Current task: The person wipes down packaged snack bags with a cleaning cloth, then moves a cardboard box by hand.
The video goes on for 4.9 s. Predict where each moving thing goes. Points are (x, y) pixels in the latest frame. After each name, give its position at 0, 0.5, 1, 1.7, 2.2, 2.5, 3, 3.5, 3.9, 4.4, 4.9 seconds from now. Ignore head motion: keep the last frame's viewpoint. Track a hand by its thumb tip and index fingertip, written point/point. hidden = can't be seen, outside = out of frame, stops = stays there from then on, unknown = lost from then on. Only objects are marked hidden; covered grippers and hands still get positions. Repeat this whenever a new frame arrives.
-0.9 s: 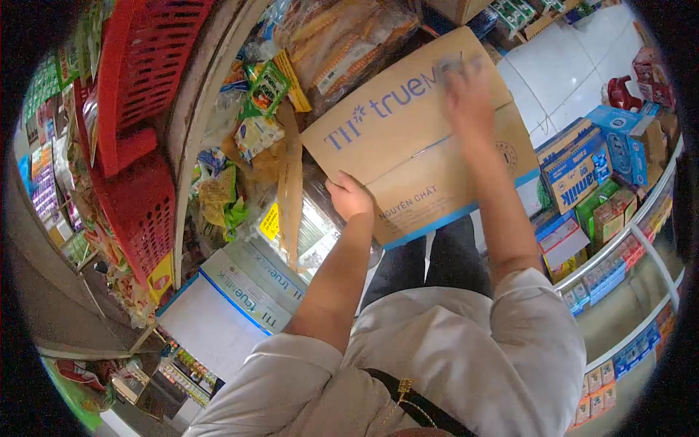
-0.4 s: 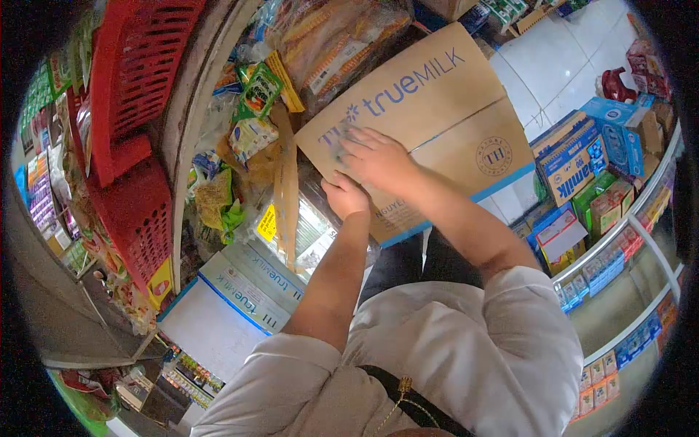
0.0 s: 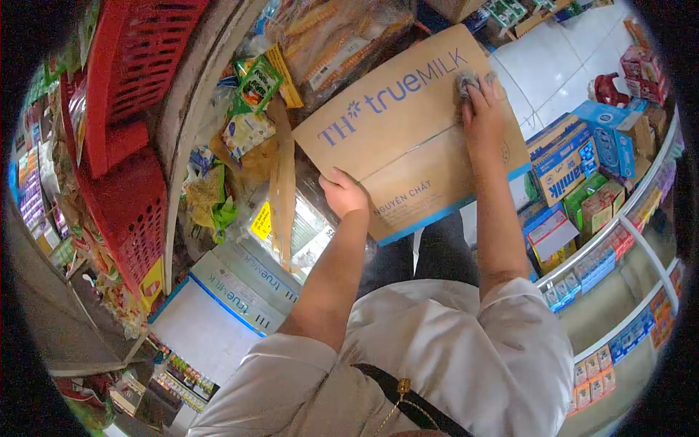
grey cleaning cloth: (467, 85) (426, 172) (490, 124) hidden hidden hidden (340, 160) (330, 143) (318, 133) (336, 151) (353, 201)
left hand: (334, 169)/(328, 172) (333, 170)/(330, 172) (333, 168)/(332, 172) (332, 168)/(325, 174) (332, 168)/(324, 176) (330, 169)/(326, 178) (319, 186)/(307, 184) (369, 174)/(347, 157) (310, 147)/(297, 140) (342, 167)/(339, 157) (350, 211)/(351, 207)
right hand: (472, 103)/(474, 86) (421, 199)/(421, 188) (486, 136)/(492, 126) (482, 94)/(479, 103) (498, 104)/(492, 109) (511, 106)/(506, 103) (368, 132)/(364, 104) (369, 125)/(366, 98) stops

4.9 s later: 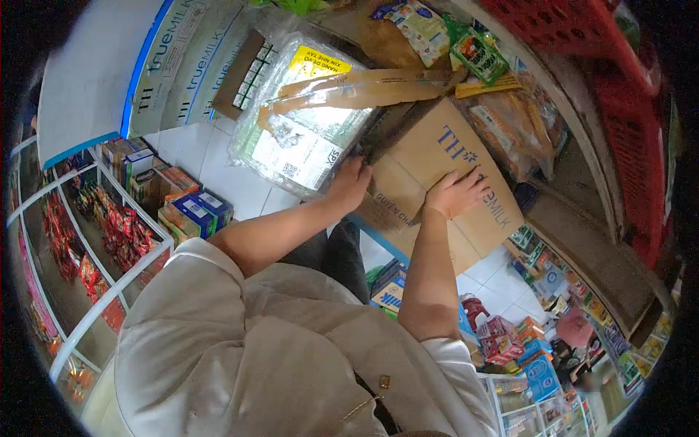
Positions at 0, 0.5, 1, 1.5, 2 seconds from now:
grey cleaning cloth: (358, 156) (386, 122) (361, 231) (389, 285) (429, 374)
left hand: (366, 168)/(360, 161) (392, 153)/(389, 136) (348, 260)/(373, 238) (369, 318)/(394, 297) (411, 415)/(435, 408)
right hand: (457, 172)/(480, 169) (457, 172)/(480, 170) (454, 181)/(475, 173) (406, 332)/(410, 292) (445, 421)/(460, 408)

